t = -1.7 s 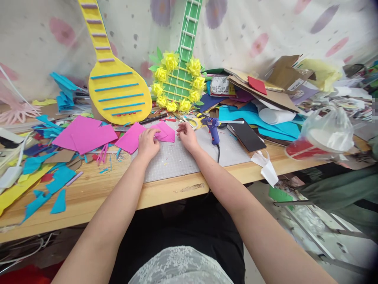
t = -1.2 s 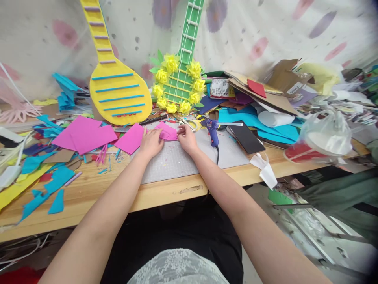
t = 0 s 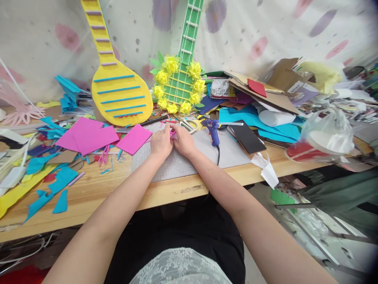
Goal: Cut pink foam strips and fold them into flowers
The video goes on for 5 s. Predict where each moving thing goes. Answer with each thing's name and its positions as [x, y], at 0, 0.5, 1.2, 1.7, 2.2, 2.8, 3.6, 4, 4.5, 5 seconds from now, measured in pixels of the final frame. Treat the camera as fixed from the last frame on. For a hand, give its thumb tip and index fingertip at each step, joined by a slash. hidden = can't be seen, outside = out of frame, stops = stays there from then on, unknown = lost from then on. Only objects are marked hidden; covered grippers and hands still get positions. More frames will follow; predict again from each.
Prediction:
small pink craft sheet: [173, 133] [183, 121] [179, 122] [166, 141] [167, 135] stops
left hand: [170, 138]/[169, 124] [174, 144]/[168, 134] [152, 134]/[156, 128] [155, 142]/[162, 131] [160, 141]/[162, 138] [160, 143]/[161, 142] [160, 143]/[165, 142] [163, 141]/[164, 141] stops
right hand: [176, 139]/[168, 129] [189, 126]/[191, 118] [185, 128]/[186, 121] [176, 141]/[169, 132] [171, 145]/[169, 146] [169, 138]/[168, 134] [168, 137]/[168, 137] [168, 138]/[168, 138] [168, 137]/[168, 138] [167, 141]/[169, 139]

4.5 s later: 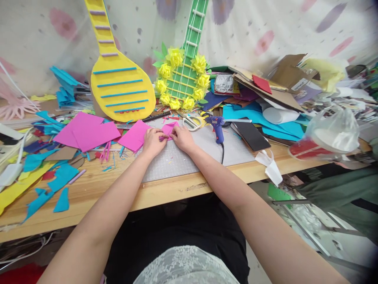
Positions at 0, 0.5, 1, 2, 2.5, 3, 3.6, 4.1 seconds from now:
left hand: [167, 138]/[168, 138] [166, 139]/[168, 137] [170, 137]/[167, 137] [160, 137]/[164, 137] [172, 141]/[173, 143] [174, 140]/[172, 128] [170, 139]/[170, 130] [168, 139]/[168, 130]
right hand: [170, 134]/[171, 135] [170, 138]/[171, 136] [179, 136]/[175, 133] [180, 135]/[173, 132] [179, 136]/[174, 138] [176, 138]/[173, 138] stops

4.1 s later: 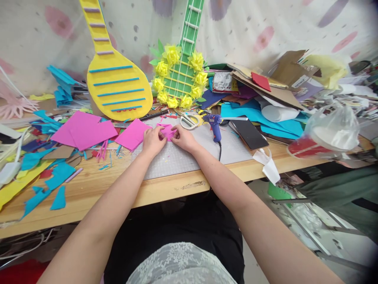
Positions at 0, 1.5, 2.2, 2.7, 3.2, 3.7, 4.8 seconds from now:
left hand: [166, 138]/[165, 129] [175, 140]/[167, 138] [158, 140]/[166, 136] [149, 139]/[157, 127] [155, 137]/[158, 126] [158, 139]/[160, 129] [159, 136]/[155, 128]
right hand: [173, 139]/[171, 132] [173, 135]/[170, 136] [173, 138]/[170, 135] [169, 140]/[165, 138] [176, 134]/[171, 132] [175, 138]/[169, 133] [173, 135]/[169, 128]

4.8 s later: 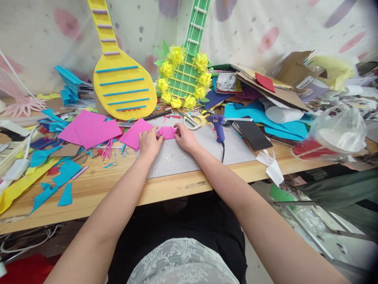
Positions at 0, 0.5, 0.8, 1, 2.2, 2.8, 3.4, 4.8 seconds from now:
left hand: [163, 136]/[159, 128] [161, 136]/[159, 130] [161, 137]/[161, 137] [162, 136]/[163, 137] [162, 138]/[163, 134] [155, 137]/[156, 128] [172, 131]/[175, 126] [166, 135]/[165, 128]
right hand: [177, 135]/[173, 128] [177, 135]/[173, 129] [177, 135]/[173, 130] [176, 135]/[172, 131] [179, 134]/[174, 132] [179, 135]/[174, 132] [191, 130]/[186, 124] [181, 134]/[176, 122]

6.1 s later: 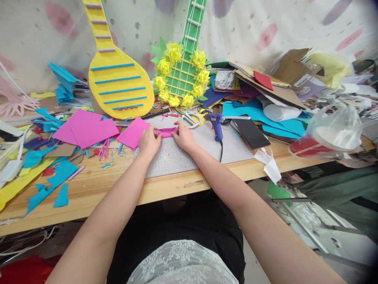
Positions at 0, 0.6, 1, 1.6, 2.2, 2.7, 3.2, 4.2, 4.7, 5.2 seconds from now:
left hand: [160, 135]/[158, 131] [160, 135]/[158, 130] [160, 135]/[159, 134] [161, 133]/[164, 135] [167, 134]/[164, 134] [167, 135]/[163, 135] [158, 136]/[160, 135] [168, 133]/[167, 131] [168, 132]/[168, 130] [164, 134]/[167, 133]
right hand: [174, 132]/[174, 125] [175, 133]/[173, 127] [174, 132]/[172, 130] [173, 132]/[172, 131] [170, 133]/[172, 130] [180, 132]/[177, 129] [180, 133]/[177, 129] [173, 131]/[174, 125] [179, 132]/[175, 131] [178, 133]/[175, 133]

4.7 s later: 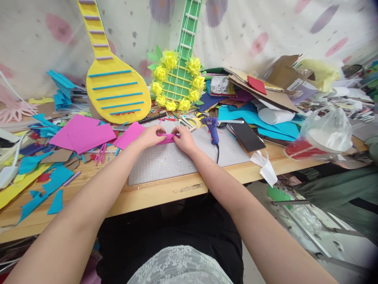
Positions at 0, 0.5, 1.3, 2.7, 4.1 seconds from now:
small pink craft sheet: [167, 139] [167, 139] [165, 141] [169, 135] [171, 132]
left hand: [165, 137]/[165, 135] [160, 138]/[164, 137] [153, 144]/[160, 143] [170, 134]/[170, 136] [172, 136]/[168, 141]
right hand: [176, 136]/[172, 135] [175, 137]/[171, 137] [174, 140]/[172, 140] [171, 129]/[178, 124] [171, 129]/[180, 124]

